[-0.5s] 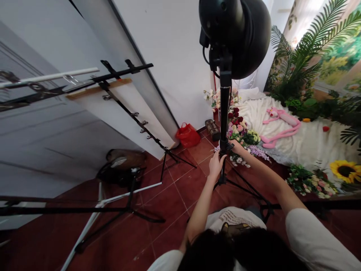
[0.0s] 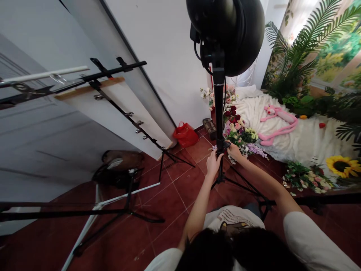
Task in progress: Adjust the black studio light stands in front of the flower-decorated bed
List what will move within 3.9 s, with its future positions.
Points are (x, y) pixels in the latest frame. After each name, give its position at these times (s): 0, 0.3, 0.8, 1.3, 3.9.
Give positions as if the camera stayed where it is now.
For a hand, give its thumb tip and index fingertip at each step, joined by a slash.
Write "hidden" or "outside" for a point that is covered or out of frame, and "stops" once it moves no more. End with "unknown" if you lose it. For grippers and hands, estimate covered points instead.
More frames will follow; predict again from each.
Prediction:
black light stand with round reflector lamp: (219, 113) (220, 113) (221, 101) (222, 102) (222, 107)
left hand: (223, 154)/(219, 149) (221, 155)/(218, 149) (221, 149)/(221, 144) (221, 145)/(223, 145) (225, 163)/(220, 159)
right hand: (227, 146)/(224, 144) (220, 151)/(222, 145) (211, 128)/(214, 135) (227, 142)/(224, 139) (246, 153)/(244, 153)

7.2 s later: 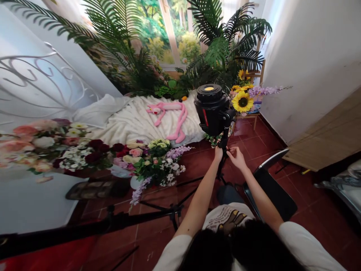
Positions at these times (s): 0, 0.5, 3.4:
black light stand with round reflector lamp: (79, 229) (79, 229) outside
black light stand with red-striped LED lamp: (224, 139) hidden (214, 156)
right hand: (228, 152)/(231, 150) (227, 157)/(230, 159) (70, 221)/(79, 215)

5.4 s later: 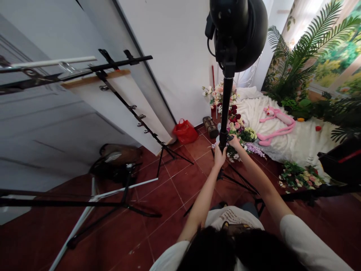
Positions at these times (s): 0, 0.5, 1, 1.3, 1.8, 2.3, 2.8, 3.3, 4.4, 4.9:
black light stand with round reflector lamp: (226, 109) (238, 130) (238, 130) (238, 130) (238, 130) (238, 130) (238, 130) (238, 130) (238, 130) (226, 105)
black light stand with red-striped LED lamp: (333, 190) (333, 190) outside outside (360, 194) (360, 190) outside outside (328, 190) (328, 190)
left hand: (225, 148)/(222, 143) (248, 177)/(248, 177) (315, 196)/(314, 192) (316, 197)/(314, 193) (315, 197)/(313, 194) (309, 196)/(312, 189) (315, 194)/(314, 189) (315, 194)/(314, 190) (252, 168)/(252, 169) (221, 151)/(218, 150)

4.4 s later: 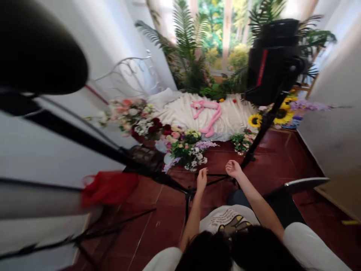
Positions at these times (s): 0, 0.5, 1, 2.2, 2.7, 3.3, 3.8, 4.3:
black light stand with round reflector lamp: (93, 143) (122, 135) (129, 136) (121, 133) (107, 127) (108, 124) (107, 127) (110, 130)
left hand: (205, 169)/(207, 168) (158, 184)/(156, 183) (158, 179)/(151, 176) (159, 179)/(147, 175) (150, 172)/(152, 169) (149, 173)/(152, 170) (148, 174)/(152, 170) (151, 179)/(148, 175)

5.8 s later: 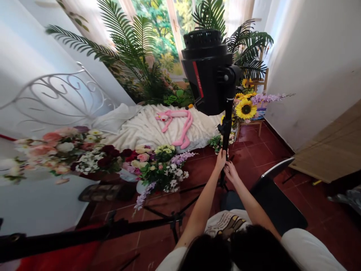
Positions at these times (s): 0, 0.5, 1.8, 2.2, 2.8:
black light stand with red-striped LED lamp: (227, 129) (227, 128) (225, 148) stops
right hand: (225, 160)/(231, 167) (224, 141)/(230, 129) (226, 157)/(227, 150) (230, 162)/(228, 169) (228, 165)/(233, 167)

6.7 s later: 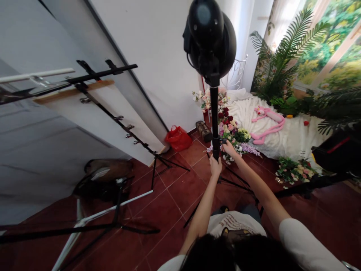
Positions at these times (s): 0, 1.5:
black light stand with round reflector lamp: (214, 114) (212, 134)
left hand: (220, 157)/(215, 153) (305, 179)/(306, 184)
right hand: (220, 140)/(220, 143) (308, 186)/(314, 186)

